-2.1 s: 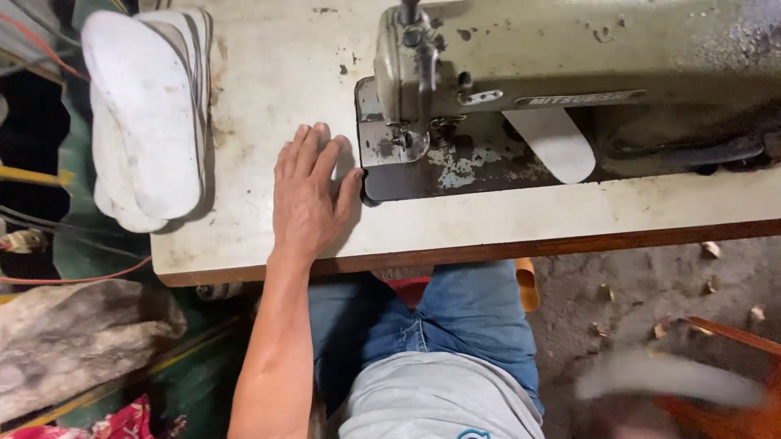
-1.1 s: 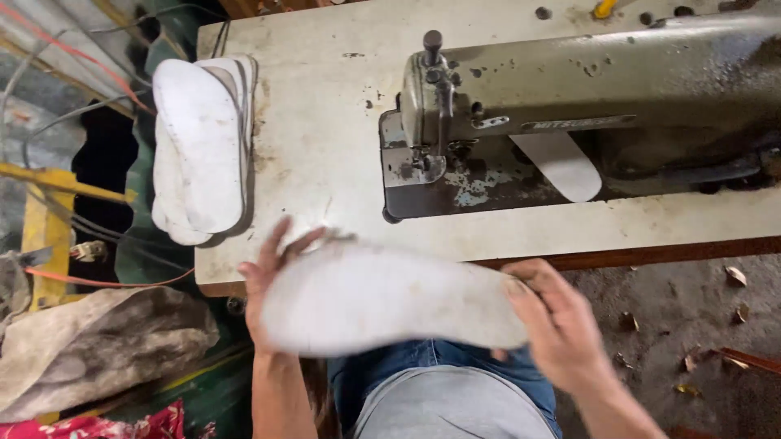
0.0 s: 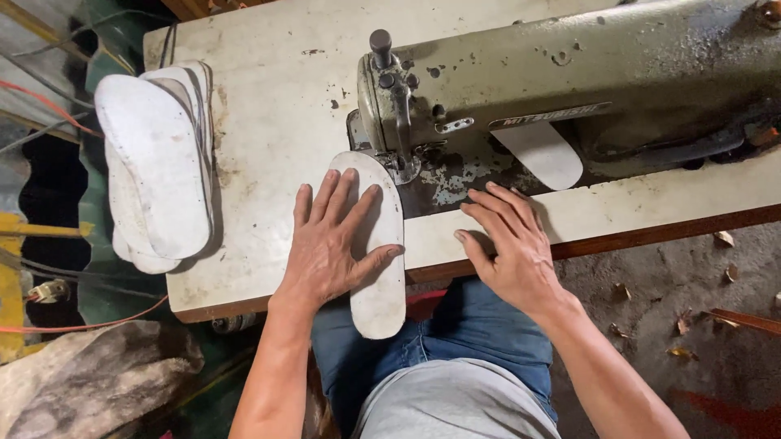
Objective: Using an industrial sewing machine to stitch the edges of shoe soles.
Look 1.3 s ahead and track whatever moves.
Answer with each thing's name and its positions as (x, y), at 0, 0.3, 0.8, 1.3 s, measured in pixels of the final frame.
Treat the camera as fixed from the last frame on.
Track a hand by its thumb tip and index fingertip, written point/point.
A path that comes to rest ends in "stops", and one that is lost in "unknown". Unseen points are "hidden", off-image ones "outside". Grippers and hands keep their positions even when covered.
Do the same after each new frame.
white shoe sole: (370, 244) (372, 237) (377, 231) (379, 228)
left hand: (403, 249)/(377, 188) (403, 243)/(379, 183) (407, 237)/(383, 178) (406, 231)/(382, 170)

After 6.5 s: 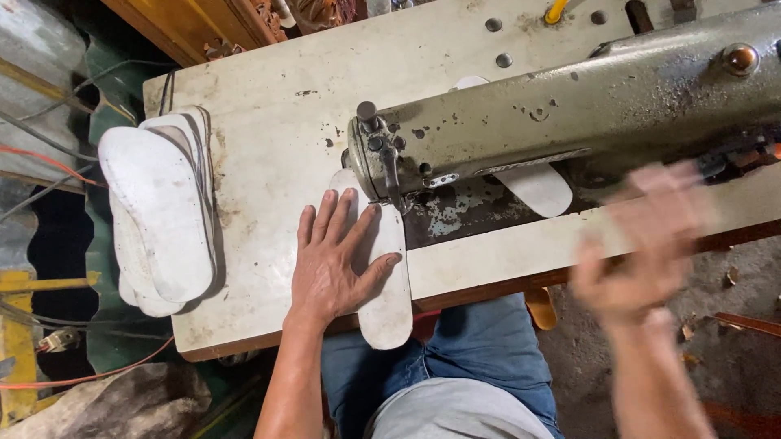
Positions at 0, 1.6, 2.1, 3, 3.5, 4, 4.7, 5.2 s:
white shoe sole: (376, 257) (379, 250) (372, 227) (366, 210) (365, 205) (364, 199) (360, 187) (356, 177)
left hand: (400, 258)/(376, 208) (401, 255)/(375, 205) (387, 227)/(371, 189) (376, 213)/(356, 193) (378, 215)/(360, 169) (378, 219)/(363, 173) (383, 221)/(367, 175) (384, 227)/(365, 182)

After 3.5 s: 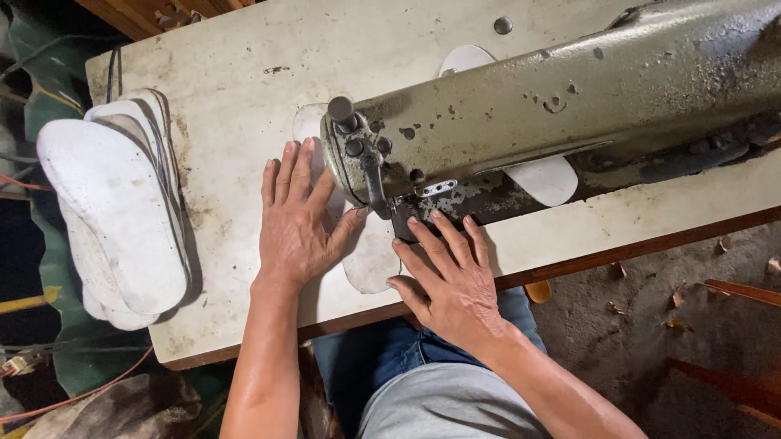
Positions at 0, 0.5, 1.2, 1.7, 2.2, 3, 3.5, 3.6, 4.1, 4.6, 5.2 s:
white shoe sole: (349, 200) (348, 194) (343, 180) (337, 169) (334, 153) (316, 143) (297, 162) (290, 172) (297, 237) (340, 269) (371, 280)
left hand: (364, 211)/(341, 159) (365, 215)/(345, 164) (371, 218)/(350, 166) (372, 224)/(348, 174) (360, 208)/(347, 157) (348, 200)/(333, 150) (356, 213)/(332, 191) (358, 219)/(331, 209) (363, 232)/(339, 211) (369, 252)/(356, 228) (376, 268)/(371, 239)
right hand: (388, 279)/(394, 243) (388, 276)/(392, 237) (385, 266)/(391, 225) (386, 263)/(395, 226) (386, 263)/(392, 223) (383, 262)/(392, 215) (384, 258)/(394, 218) (384, 258)/(394, 217) (385, 259)/(395, 218) (386, 258)/(396, 216) (396, 248)/(397, 216)

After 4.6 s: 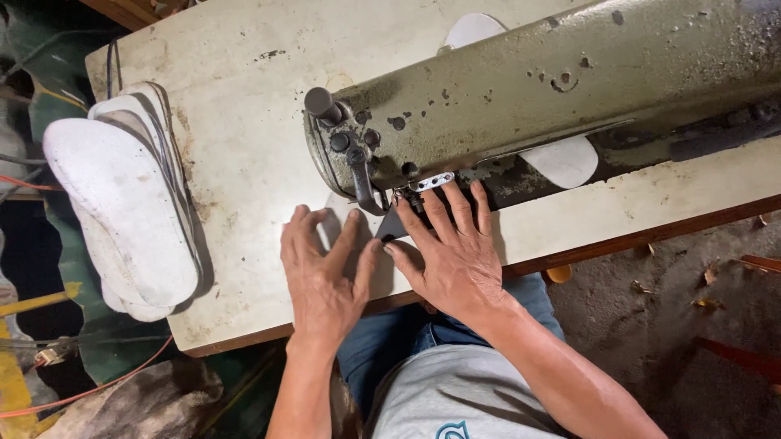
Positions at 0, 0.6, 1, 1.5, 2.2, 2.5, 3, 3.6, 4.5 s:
white shoe sole: (343, 260) (375, 271) (383, 257) (382, 242) (376, 218) (373, 205) (365, 177) (358, 157) (344, 137)
left hand: (373, 242)/(358, 217) (379, 258)/(373, 229) (380, 273)/(371, 232) (382, 268)/(369, 221) (372, 247)/(358, 204) (367, 238)/(350, 202) (353, 216)/(350, 182) (341, 201)/(337, 164) (334, 185)/(329, 136)
right hand: (390, 248)/(399, 204) (400, 237)/(400, 204) (409, 232)/(397, 203) stops

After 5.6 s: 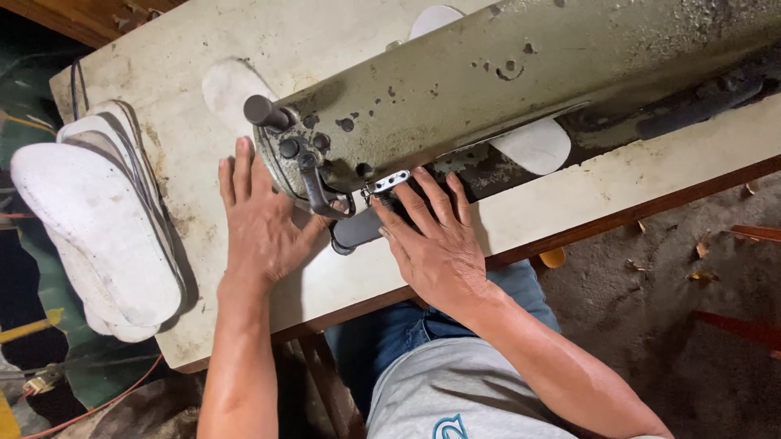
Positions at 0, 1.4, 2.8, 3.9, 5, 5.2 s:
white shoe sole: (278, 144) (319, 267) (345, 244) (342, 210) (325, 168) (324, 162)
left hand: (334, 207)/(310, 191) (358, 254)/(334, 220) (378, 317)/(356, 272) (379, 299)/(350, 246) (369, 264)/(335, 204) (368, 259)/(336, 200)

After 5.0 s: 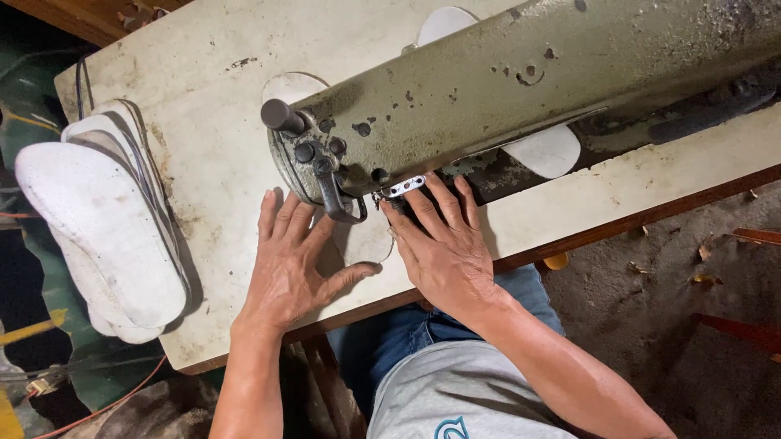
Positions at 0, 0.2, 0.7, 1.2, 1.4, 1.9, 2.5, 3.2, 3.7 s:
white shoe sole: (332, 171) (331, 165) (329, 156) (321, 148) (320, 147) (315, 141) (301, 139) (276, 167) (275, 208)
left hand: (375, 268)/(341, 207) (374, 263)/(343, 203) (373, 252)/(336, 211) (365, 247)/(339, 194) (365, 245)/(340, 189) (362, 234)/(337, 196) (354, 224)/(328, 211) (353, 223)/(324, 215) (355, 235)/(329, 218)

